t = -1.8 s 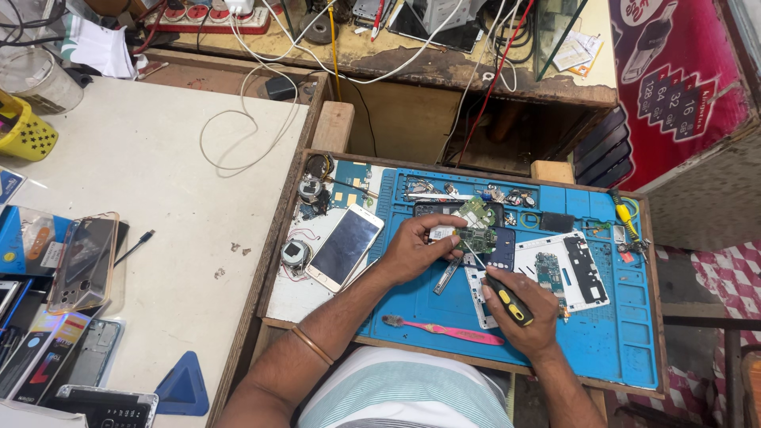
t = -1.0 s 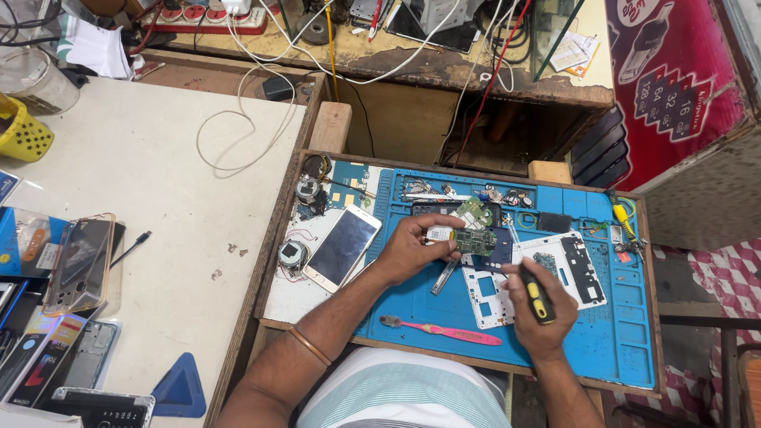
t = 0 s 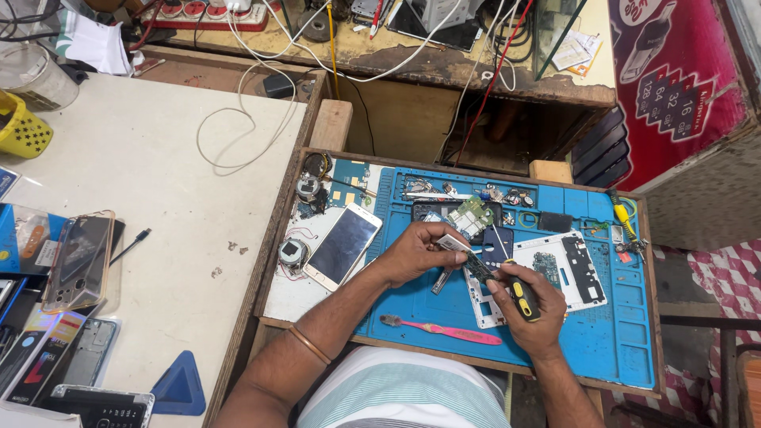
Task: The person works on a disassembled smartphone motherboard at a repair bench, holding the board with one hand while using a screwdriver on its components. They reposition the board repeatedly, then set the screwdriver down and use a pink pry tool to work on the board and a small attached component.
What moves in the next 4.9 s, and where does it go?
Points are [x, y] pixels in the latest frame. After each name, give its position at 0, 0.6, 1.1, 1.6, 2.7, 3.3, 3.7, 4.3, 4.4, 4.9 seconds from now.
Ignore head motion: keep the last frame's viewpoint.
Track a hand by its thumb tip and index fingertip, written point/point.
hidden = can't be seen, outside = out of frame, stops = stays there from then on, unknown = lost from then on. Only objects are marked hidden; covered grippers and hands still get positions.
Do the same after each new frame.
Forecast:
green phone motherboard with small white display attached: [472, 262] [473, 265] [474, 258] [476, 259] [459, 223] [462, 238] [436, 205] [439, 210] [438, 209] [452, 230]
black and yellow screwdriver: [512, 279] [510, 281] [518, 277] [520, 274] [511, 280] [513, 278] [490, 279] [451, 293] [448, 293] [427, 311]
pink toothbrush: [441, 329] [441, 329] [441, 329] [441, 329] [441, 329] [441, 329] [441, 329] [441, 329] [438, 325] [502, 265]
left hand: [461, 258]/[467, 249] [462, 257]/[467, 247] [461, 256]/[469, 245] [462, 258]/[467, 250] [447, 232]/[453, 210] [449, 242]/[458, 222] [423, 213]/[425, 191] [430, 213]/[433, 196] [428, 213]/[431, 196] [440, 231]/[445, 211]
right hand: [493, 288]/[506, 267] [487, 292]/[498, 272] [493, 284]/[507, 265] [492, 283]/[511, 262] [502, 291]/[514, 270] [504, 292]/[513, 270] [467, 302]/[476, 283] [435, 350]/[443, 324] [432, 338]/[442, 329] [500, 282]/[504, 266]

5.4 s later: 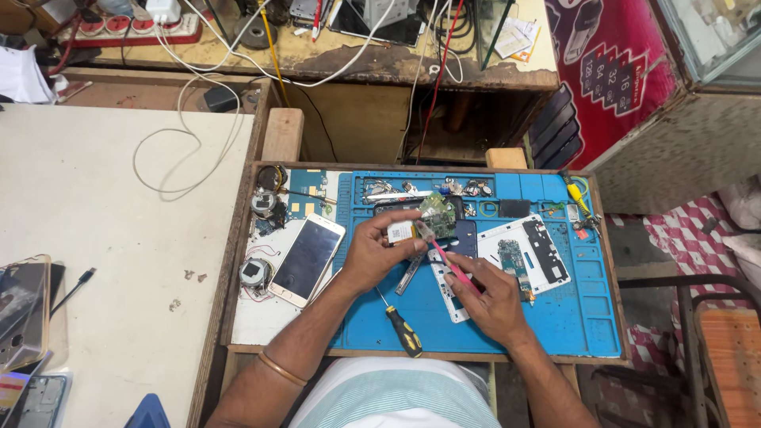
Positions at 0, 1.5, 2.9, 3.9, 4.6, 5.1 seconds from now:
green phone motherboard with small white display attached: [427, 227] [423, 216] [416, 214] [430, 229] [443, 236] [437, 224]
pink toothbrush: [457, 271] [449, 256] [453, 251] [484, 236] [466, 237] [461, 231]
left hand: [419, 244]/[421, 215] [411, 229]/[414, 205] [411, 214]/[416, 194] [425, 229]/[432, 200] [435, 230]/[439, 211] [423, 221]/[421, 183]
right hand: [449, 281]/[451, 254] [454, 276]/[452, 257] [459, 262]/[458, 243] [483, 253]/[480, 235] [464, 260]/[465, 256] [457, 246]/[456, 246]

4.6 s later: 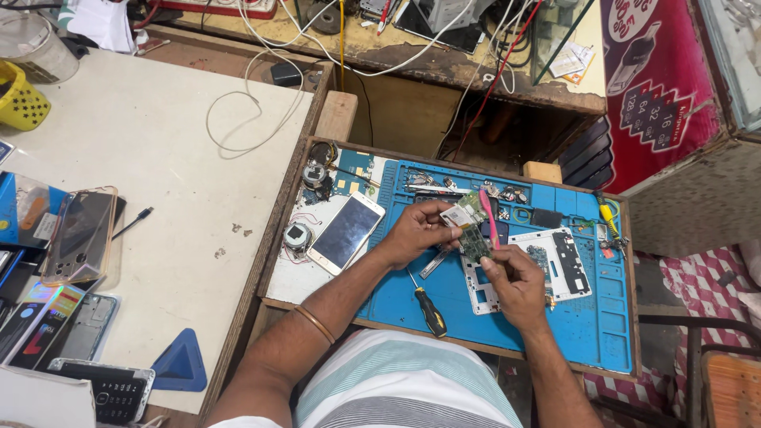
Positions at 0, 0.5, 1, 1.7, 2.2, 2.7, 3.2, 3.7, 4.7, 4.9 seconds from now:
green phone motherboard with small white display attached: [468, 235] [465, 223] [426, 182] [450, 210] [452, 210] [450, 206] [446, 207] [440, 201] [459, 266] [459, 268]
pink toothbrush: [495, 238] [492, 231] [481, 248] [468, 245] [468, 245] [467, 244] [467, 250] [463, 253] [494, 231] [495, 230]
left hand: [463, 227]/[470, 211] [454, 218]/[457, 182] [413, 181]/[404, 155] [441, 206]/[441, 174] [440, 204]/[440, 173] [435, 203]/[435, 173] [430, 205]/[430, 176] [426, 200]/[421, 170] [451, 256]/[468, 225] [451, 260]/[469, 228]
right hand: [484, 263]/[486, 260] [481, 248]/[479, 248] [479, 260]/[488, 242] [470, 258]/[473, 239] [469, 258]/[473, 238] [470, 258]/[475, 239] [469, 260]/[473, 241] [465, 267]/[469, 248] [473, 263]/[478, 253] [475, 263]/[478, 257]

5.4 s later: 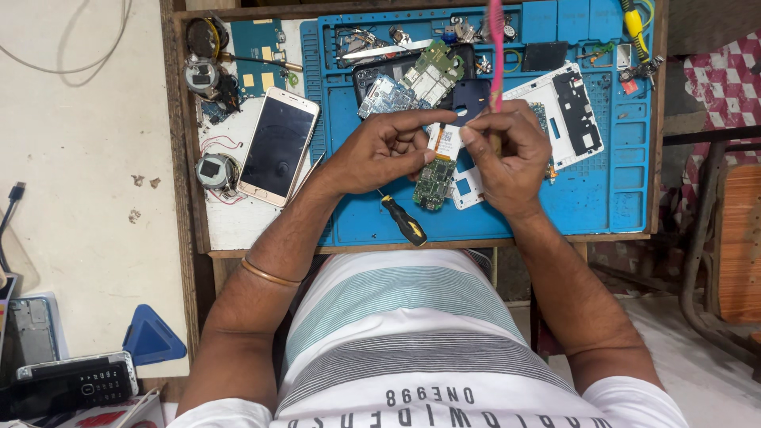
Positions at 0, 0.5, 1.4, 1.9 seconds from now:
green phone motherboard with small white display attached: [438, 170] [429, 125] [438, 113] [442, 113]
pink toothbrush: [497, 78] [485, 82] [477, 91] [486, 81]
left hand: [432, 158]/[454, 117] [416, 117]/[420, 67] [419, 112]/[419, 55] [430, 116]/[436, 105]
right hand: [463, 134]/[472, 126] [471, 124]/[465, 123] [468, 124]/[465, 125] [489, 109]/[472, 110]

